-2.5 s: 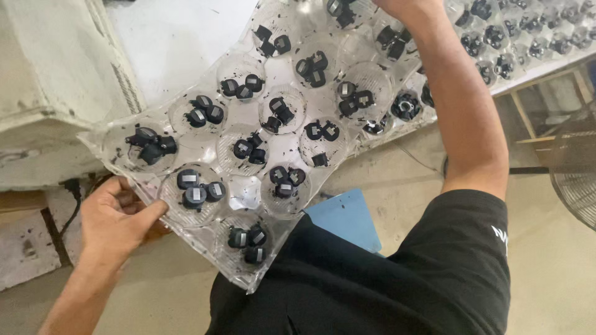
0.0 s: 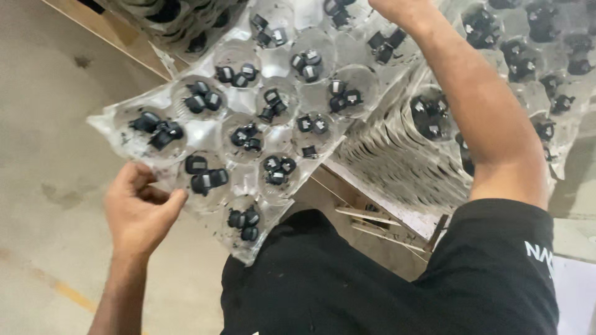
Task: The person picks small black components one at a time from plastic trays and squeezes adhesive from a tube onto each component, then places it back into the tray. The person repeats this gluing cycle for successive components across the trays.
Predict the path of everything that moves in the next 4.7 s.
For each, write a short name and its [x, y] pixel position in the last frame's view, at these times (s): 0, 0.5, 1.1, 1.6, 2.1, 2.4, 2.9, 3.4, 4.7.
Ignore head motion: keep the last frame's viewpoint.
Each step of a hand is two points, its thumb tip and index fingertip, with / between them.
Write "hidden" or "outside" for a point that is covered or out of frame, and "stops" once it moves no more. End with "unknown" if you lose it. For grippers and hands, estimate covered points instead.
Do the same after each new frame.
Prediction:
clear plastic tray of components: [273, 104] [326, 38] [343, 56] [348, 50] [349, 65] stops
white and blue adhesive tube: hidden hidden hidden hidden [499, 278] [499, 278] [499, 276] [493, 278] [337, 163]
left hand: [179, 190]/[158, 181] [271, 112]/[256, 106] [297, 132]/[286, 127] [297, 123]/[282, 121] [275, 83]/[263, 66] [276, 78]/[269, 68] unknown

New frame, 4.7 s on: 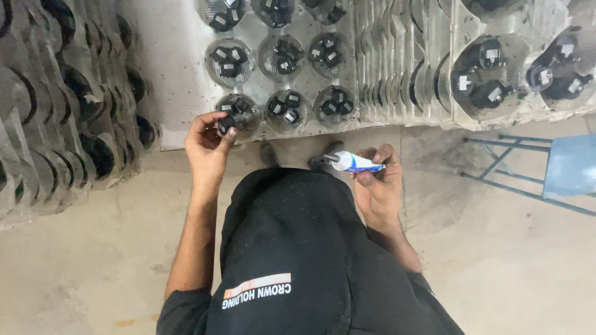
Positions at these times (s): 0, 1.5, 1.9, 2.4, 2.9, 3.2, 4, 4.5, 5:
white and blue adhesive tube: [354, 163] [330, 190] [325, 188] [328, 180] [322, 179] [321, 180] [319, 172] [325, 168] [343, 162]
small black component: [225, 124] [226, 181] [217, 174] [226, 173] [226, 171] [226, 171] [231, 129] stops
left hand: [236, 129]/[225, 114] [270, 177]/[259, 144] [266, 175]/[253, 142] [264, 177]/[267, 146] [258, 179]/[271, 151] [252, 178]/[274, 153] [239, 135]/[242, 117] [233, 119]/[231, 100] [231, 129]/[216, 113]
right hand: [361, 176]/[377, 161] [352, 192]/[364, 214] [348, 191]/[358, 212] [347, 190]/[357, 208] [346, 186]/[353, 203] [345, 184]/[353, 203] [333, 177]/[352, 195] [340, 175]/[360, 194] [348, 170]/[376, 182]

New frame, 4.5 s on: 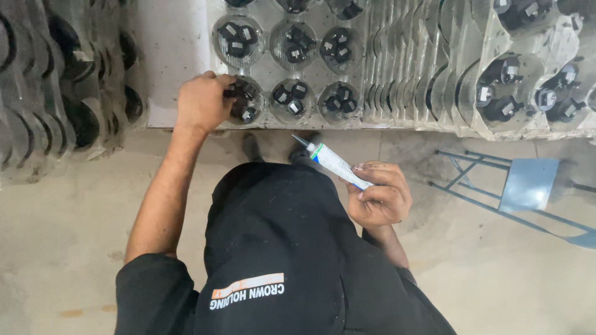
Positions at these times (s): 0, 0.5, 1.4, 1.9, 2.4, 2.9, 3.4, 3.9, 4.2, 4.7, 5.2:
white and blue adhesive tube: [333, 163] [349, 159] [346, 184] [337, 179] [337, 178] [342, 175] [342, 178] [337, 174] [350, 164] [345, 162] [351, 173]
small black component: [231, 91] [229, 98] [272, 152] [271, 148] [275, 145] [282, 148] [290, 156] [282, 152] [220, 91] [226, 100] hidden
left hand: [231, 102]/[232, 82] [235, 112]/[221, 92] [275, 162]/[273, 131] [275, 160]/[275, 126] [277, 159]/[276, 124] [288, 162]/[284, 127] [287, 168]/[296, 141] [276, 161]/[285, 136] [230, 104]/[219, 82] [230, 109]/[225, 88] [255, 94]/[251, 76]
right hand: [348, 172]/[368, 192] [354, 168]/[381, 181] [363, 183]/[385, 207] [361, 183]/[373, 205] [363, 183]/[374, 206] [357, 182]/[373, 205] [362, 184]/[375, 208] [355, 177]/[371, 204] [361, 172]/[381, 199] [352, 171]/[375, 194] [357, 183]/[381, 203]

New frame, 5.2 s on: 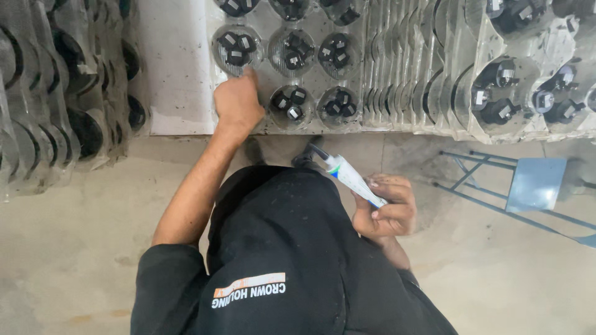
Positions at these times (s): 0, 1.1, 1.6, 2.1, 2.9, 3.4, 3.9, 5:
white and blue adhesive tube: [350, 177] [339, 186] [337, 190] [336, 191] [340, 185] [335, 182] [354, 165] [347, 161]
small black component: hidden [273, 153] [273, 158] [272, 154] [284, 158] [279, 154] [244, 101] [251, 102]
left hand: [256, 100]/[251, 82] [280, 161]/[272, 135] [277, 170]/[275, 139] [280, 171]/[277, 138] [286, 179]/[292, 150] [279, 170]/[285, 145] [252, 113]/[240, 98] [238, 67]/[221, 53]
right hand: [357, 187]/[381, 207] [351, 186]/[373, 211] [354, 191]/[368, 213] [359, 192]/[369, 211] [360, 188]/[371, 209] [356, 186]/[368, 207] [358, 174]/[380, 196] [354, 170]/[378, 188]

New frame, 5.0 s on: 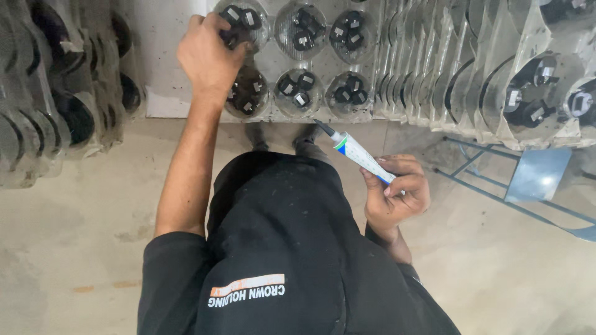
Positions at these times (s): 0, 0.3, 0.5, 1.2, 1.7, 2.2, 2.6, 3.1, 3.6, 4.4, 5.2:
white and blue adhesive tube: [359, 156] [361, 162] [368, 163] [348, 191] [344, 190] [344, 191] [341, 188] [345, 181] [344, 179] [350, 180] [355, 174]
small black component: [233, 36] [233, 35] [210, 66] [281, 169] [285, 162] [286, 159] [283, 154] [295, 160] [294, 156] [240, 33] [253, 44]
left hand: [241, 44]/[223, 27] [242, 40]/[225, 24] [221, 49]/[220, 53] [294, 169]/[289, 141] [288, 168]/[288, 139] [291, 168]/[289, 136] [291, 165]/[286, 132] [293, 172]/[300, 144] [287, 166]/[301, 143] [229, 41]/[235, 21] [228, 31]/[224, 12]
right hand: [366, 165]/[391, 186] [366, 171]/[391, 193] [371, 173]/[395, 193] [356, 189]/[383, 215] [364, 193]/[378, 217] [367, 198]/[376, 220] [365, 196]/[375, 218] [368, 188]/[377, 212] [366, 183]/[377, 209] [361, 185]/[382, 211] [366, 183]/[384, 207]

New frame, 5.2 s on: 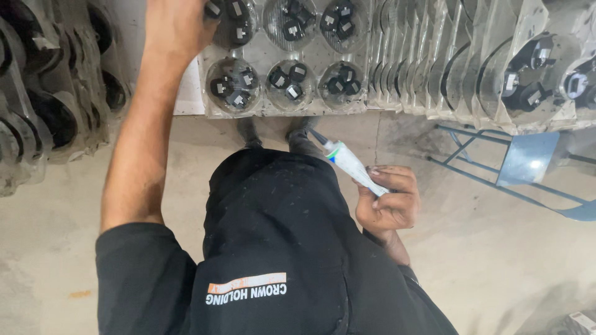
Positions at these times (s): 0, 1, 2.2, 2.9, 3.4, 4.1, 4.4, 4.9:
white and blue adhesive tube: [350, 165] [339, 180] [333, 175] [343, 172] [339, 171] [355, 161] [358, 160] [365, 158]
small black component: [212, 9] [267, 146] [275, 140] [289, 150] [284, 148] [211, 21] [223, 7] [219, 11]
small black component: [237, 10] [237, 10] [237, 10] [237, 10] [237, 10] [237, 10] [237, 10] outside
left hand: [213, 22]/[207, 1] [272, 155]/[268, 124] [285, 156]/[280, 120] [288, 163]/[295, 135] [278, 157]/[296, 136] [207, 27]/[200, 15] [228, 18]/[219, 3] [243, 5]/outside
right hand: [362, 173]/[380, 198] [355, 177]/[374, 207] [358, 177]/[370, 204] [363, 178]/[375, 202] [361, 178]/[375, 203] [360, 174]/[384, 198] [364, 171]/[387, 197] [371, 169]/[393, 194]

